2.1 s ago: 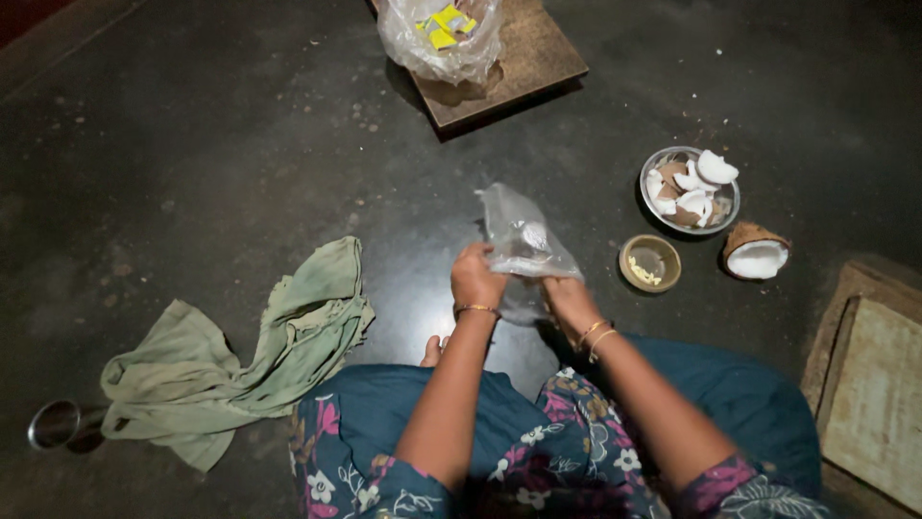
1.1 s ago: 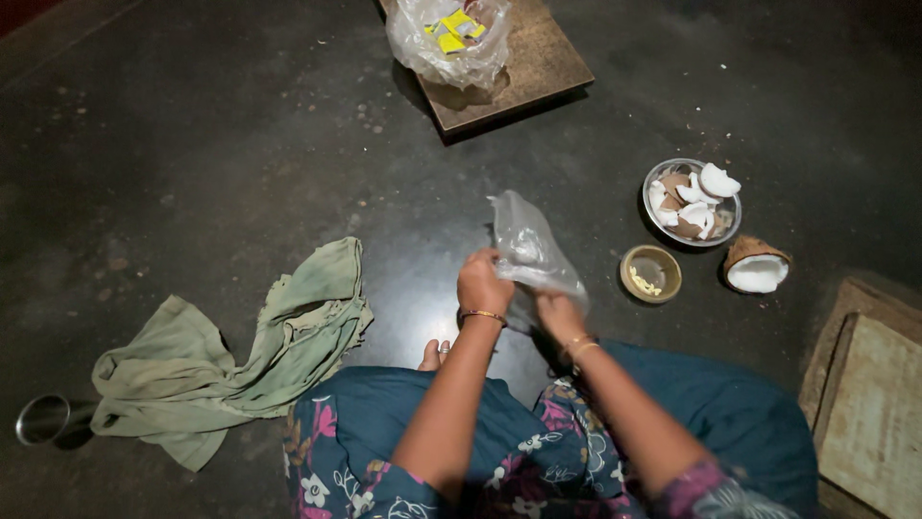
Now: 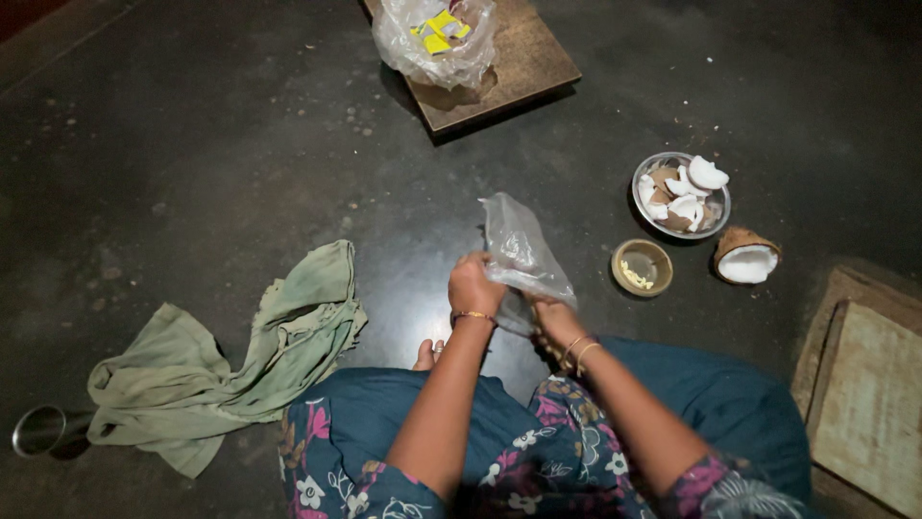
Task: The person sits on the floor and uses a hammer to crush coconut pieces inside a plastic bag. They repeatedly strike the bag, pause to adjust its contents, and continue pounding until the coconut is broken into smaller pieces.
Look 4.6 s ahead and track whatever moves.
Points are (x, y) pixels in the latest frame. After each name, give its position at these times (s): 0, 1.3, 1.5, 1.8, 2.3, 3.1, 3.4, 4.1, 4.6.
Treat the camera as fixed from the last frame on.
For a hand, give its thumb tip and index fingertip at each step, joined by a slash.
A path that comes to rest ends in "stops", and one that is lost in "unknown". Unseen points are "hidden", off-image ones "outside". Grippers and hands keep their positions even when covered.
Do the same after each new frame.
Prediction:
clear plastic bag: (523, 257) (520, 254) (525, 258) (518, 254) (509, 266) (514, 271) stops
wooden-handled hammer: (533, 303) (544, 294) (537, 304) (540, 290) (544, 275) (526, 304) (541, 317) (552, 308) (531, 302)
left hand: (495, 276)/(489, 259) (492, 278)/(489, 260) (489, 275)/(489, 258) (493, 274)/(489, 258) (503, 300)/(491, 290) (505, 254)/(501, 245) (506, 255)/(508, 242) (497, 257)/(499, 244) (509, 264)/(512, 249)
right hand: (535, 295)/(532, 312) (544, 281)/(543, 307) (536, 289)/(534, 308) (539, 276)/(539, 302) (536, 274)/(540, 268) (518, 302)/(527, 314) (531, 323)/(534, 330) (545, 309)/(542, 317) (521, 294)/(527, 318)

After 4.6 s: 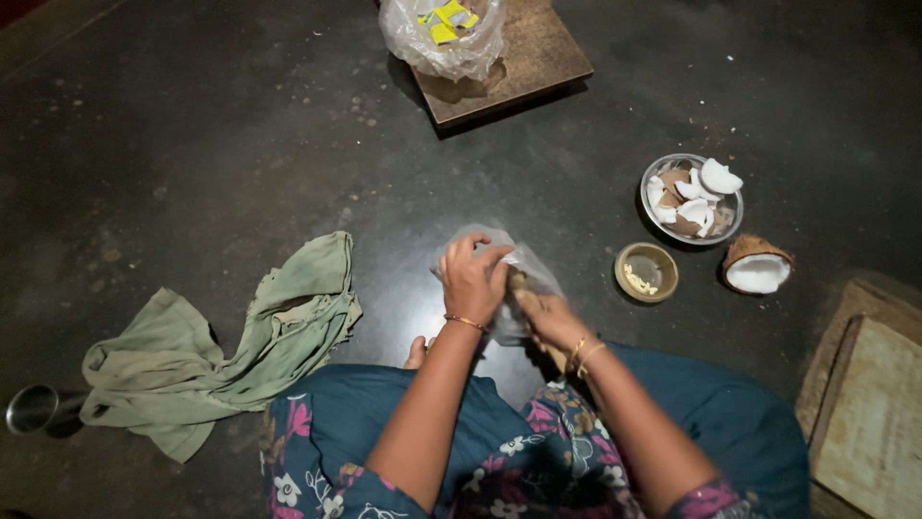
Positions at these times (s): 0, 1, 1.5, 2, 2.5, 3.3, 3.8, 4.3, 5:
clear plastic bag: (504, 274) (498, 257) (496, 257) (504, 260) (512, 255) (511, 250) (513, 258) (502, 256) (497, 255)
wooden-handled hammer: (529, 303) (523, 296) (518, 296) (524, 311) (538, 320) (548, 322) (614, 249) (579, 255) (574, 263)
left hand: (506, 264)/(509, 249) (486, 255)/(485, 241) (485, 252)/(483, 238) (493, 254)/(488, 240) (507, 290)/(512, 269) (494, 274)/(502, 248) (496, 271)/(505, 249) (490, 265)/(491, 238) (490, 256)/(486, 241)
right hand: (519, 293)/(524, 318) (526, 272)/(521, 296) (527, 274)/(522, 301) (542, 291)/(532, 318) (559, 305)/(556, 325) (556, 308)/(552, 336) (623, 245)/(603, 279) (573, 263)/(592, 274) (608, 253)/(626, 253)

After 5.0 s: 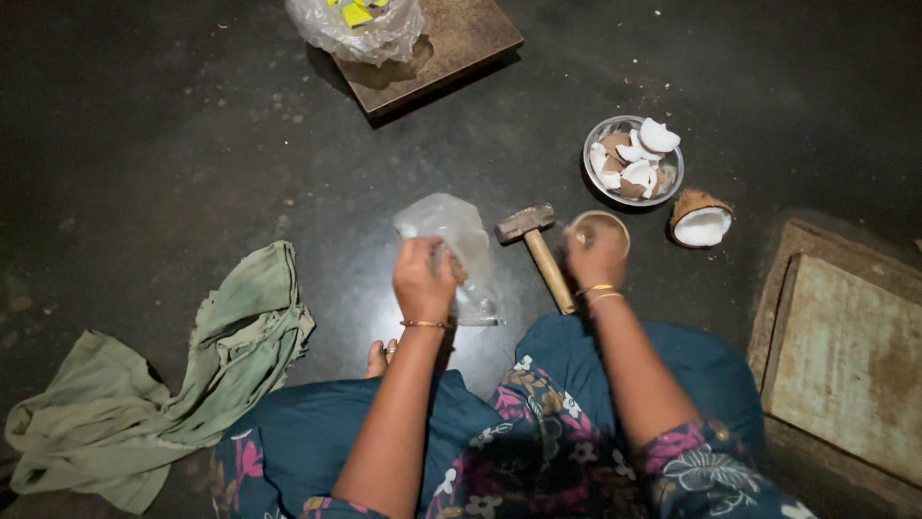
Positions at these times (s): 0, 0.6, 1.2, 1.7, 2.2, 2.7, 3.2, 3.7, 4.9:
small brown bowl: (599, 236) (584, 238) (479, 315) (491, 288) (490, 280) (491, 275) (503, 287) (603, 240) (602, 257)
small pale yellow food pieces: (585, 250) (575, 246) (475, 329) (486, 303) (486, 293) (472, 258) (472, 272) (480, 274) (459, 270)
left hand: (446, 254)/(440, 239) (454, 269)/(463, 250) (450, 281)/(467, 249) (458, 275)/(461, 245) (451, 279)/(465, 247) (458, 280)/(465, 247) (454, 280)/(473, 254) (452, 281)/(464, 269) (440, 283)/(403, 247)
right hand: (570, 233)/(587, 231) (600, 244)/(608, 249) (502, 316)/(502, 295) (508, 279)/(528, 263) (503, 256)/(518, 243) (507, 238)/(522, 232) (522, 270)/(519, 250) (625, 250)/(645, 225) (507, 277)/(510, 263)

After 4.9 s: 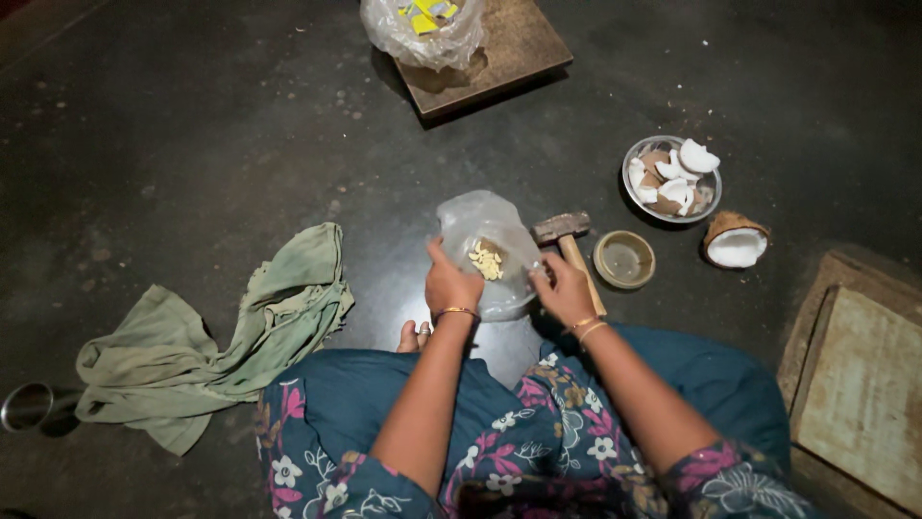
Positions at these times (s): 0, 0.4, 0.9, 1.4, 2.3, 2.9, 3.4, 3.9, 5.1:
clear plastic bag: (487, 251) (487, 252) (489, 254) (480, 263) (488, 262) (478, 260) (473, 262) stops
wooden-handled hammer: (572, 255) (572, 255) (572, 255) (567, 248) (566, 254) (568, 255) (540, 253) (513, 252) (511, 236)
left hand: (469, 271)/(437, 235) (466, 257)/(470, 242) (486, 278)/(474, 242) (486, 318)/(462, 257) (463, 263)/(454, 235) (488, 293)/(451, 248) (486, 312)/(461, 250) (495, 305)/(458, 250) (497, 307)/(448, 251)
right hand: (531, 270)/(535, 258) (522, 285)/(521, 265) (496, 334)/(486, 319) (548, 272)/(556, 256) (566, 282)/(574, 261) (560, 269)/(578, 256) (538, 262)/(542, 258) (516, 262)/(529, 262) (515, 255)/(523, 255)

